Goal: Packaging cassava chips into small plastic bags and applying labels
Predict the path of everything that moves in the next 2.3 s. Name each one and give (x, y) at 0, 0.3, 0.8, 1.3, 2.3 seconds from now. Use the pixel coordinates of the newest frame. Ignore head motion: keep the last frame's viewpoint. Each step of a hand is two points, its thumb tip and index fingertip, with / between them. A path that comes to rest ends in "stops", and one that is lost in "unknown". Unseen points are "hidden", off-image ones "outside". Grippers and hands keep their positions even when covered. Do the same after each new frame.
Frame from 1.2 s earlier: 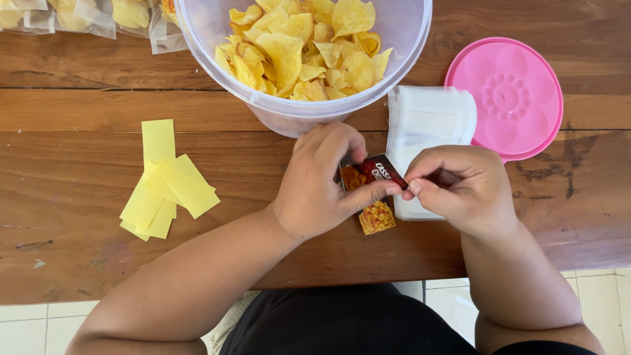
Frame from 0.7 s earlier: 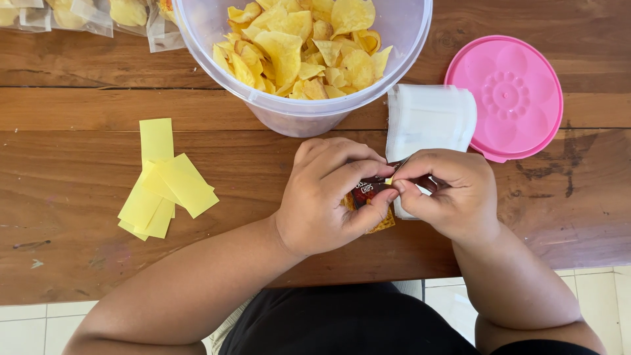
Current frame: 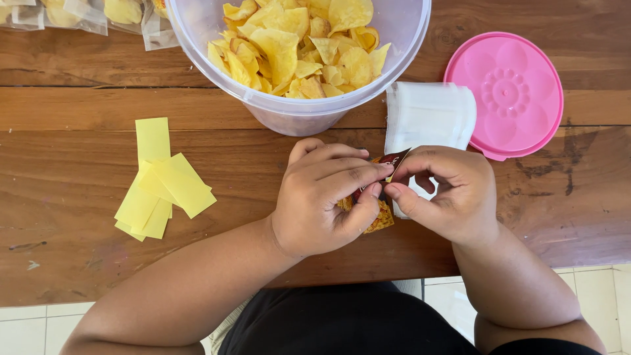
dark cassava chips sticker label: (380, 175) (379, 174) (370, 176) (367, 171) (154, 231)
yellow sticker backing paper: hidden hidden hidden (395, 162) (133, 198)
left hand: (371, 181)/(388, 173) (372, 182)/(389, 170) (387, 181)/(381, 171) (343, 176)/(342, 184) (130, 247)/(137, 257)
right hand: (387, 184)/(392, 182) (391, 177)/(396, 180) (395, 177)/(393, 186) (422, 168)/(422, 170) (188, 247)/(161, 221)

